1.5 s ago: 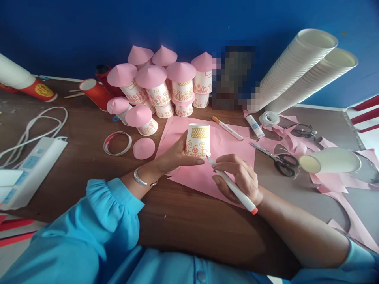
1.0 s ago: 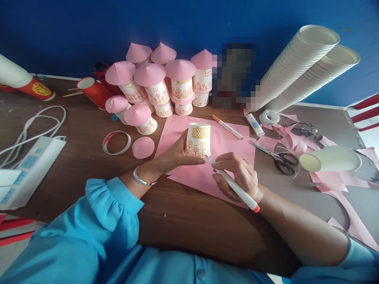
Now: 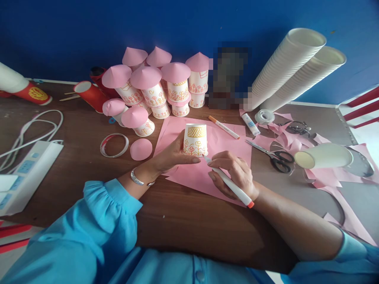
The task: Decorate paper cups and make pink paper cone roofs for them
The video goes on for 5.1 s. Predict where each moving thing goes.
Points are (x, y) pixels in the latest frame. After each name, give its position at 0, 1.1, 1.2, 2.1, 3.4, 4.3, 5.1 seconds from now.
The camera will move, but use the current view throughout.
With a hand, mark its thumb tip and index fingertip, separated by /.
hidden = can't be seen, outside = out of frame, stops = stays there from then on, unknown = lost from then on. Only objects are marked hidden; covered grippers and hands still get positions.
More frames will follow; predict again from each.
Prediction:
white paper cup with orange and yellow drawings: (195, 140) (195, 140) (195, 140) (196, 141) (196, 142) (197, 140) (203, 142)
white marker with red-orange end: (230, 184) (232, 180) (231, 180) (232, 179) (231, 178) (234, 165) (229, 149)
right hand: (212, 171)/(209, 167) (212, 166)/(211, 165) (211, 166)/(210, 165) (213, 166)/(212, 164) (212, 164)/(210, 160) (219, 160)/(214, 151) (203, 159)/(217, 132)

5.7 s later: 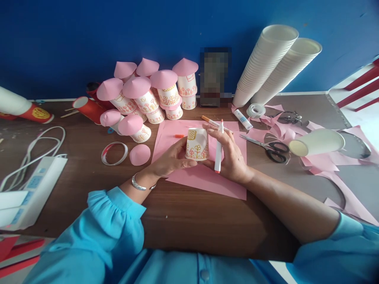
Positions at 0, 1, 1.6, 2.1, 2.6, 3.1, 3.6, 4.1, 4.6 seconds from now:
white paper cup with orange and yellow drawings: (197, 144) (191, 140) (192, 139) (192, 140) (192, 140) (191, 139) (189, 137) (191, 141) (191, 142)
white marker with red-orange end: (219, 147) (223, 174) (223, 174) (222, 173) (220, 175) (220, 166) (220, 156) stops
left hand: (198, 163)/(201, 141) (196, 157)/(197, 138) (196, 157)/(197, 138) (197, 158)/(199, 139) (197, 157)/(198, 138) (195, 156)/(198, 138) (190, 154)/(194, 129) (190, 158)/(197, 132) (195, 161)/(197, 137)
right hand: (197, 161)/(206, 131) (208, 165)/(205, 162) (208, 164)/(204, 163) (208, 163)/(203, 159) (205, 167)/(200, 164) (207, 165)/(200, 157) (202, 160)/(204, 145) (203, 157)/(204, 144) (201, 159)/(205, 147)

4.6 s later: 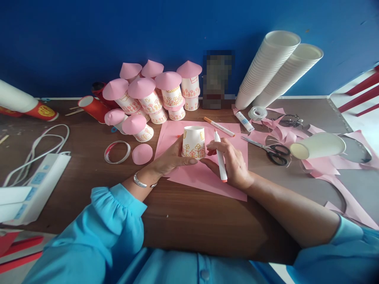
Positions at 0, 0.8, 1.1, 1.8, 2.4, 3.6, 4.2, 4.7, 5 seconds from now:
white marker with red-orange end: (220, 156) (227, 171) (223, 179) (222, 181) (221, 181) (220, 180) (219, 179) (220, 179) (222, 181)
left hand: (198, 161)/(200, 138) (199, 161)/(200, 139) (201, 161)/(199, 140) (203, 164)/(199, 140) stops
right hand: (203, 159)/(207, 148) (215, 176)/(204, 151) (207, 170)/(205, 164) (206, 171)/(203, 168) stops

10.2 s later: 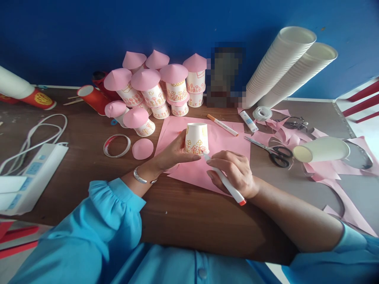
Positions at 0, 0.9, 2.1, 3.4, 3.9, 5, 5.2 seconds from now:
white marker with red-orange end: (226, 181) (222, 159) (222, 177) (223, 179) (224, 180) (221, 177) (221, 177)
right hand: (208, 169)/(206, 166) (209, 158)/(212, 146) (206, 168)/(205, 167) stops

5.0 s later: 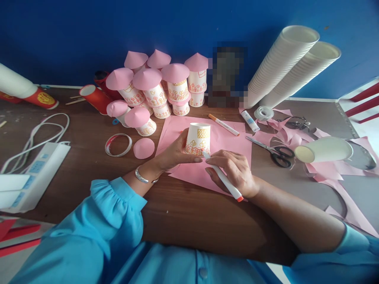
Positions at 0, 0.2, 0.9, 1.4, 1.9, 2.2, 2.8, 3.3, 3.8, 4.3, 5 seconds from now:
white marker with red-orange end: (223, 177) (223, 177) (227, 169) (223, 170) (227, 177) stops
left hand: (205, 161)/(202, 134) (205, 160)/(202, 133) (202, 155)/(201, 131) (202, 160)/(206, 141) (205, 157)/(201, 138) (205, 157)/(201, 137) (202, 160)/(202, 139) (203, 156)/(204, 141) stops
right hand: (209, 167)/(206, 163) (208, 168)/(205, 165) (212, 164)/(213, 153) (211, 167)/(210, 155) (209, 174)/(209, 163) stops

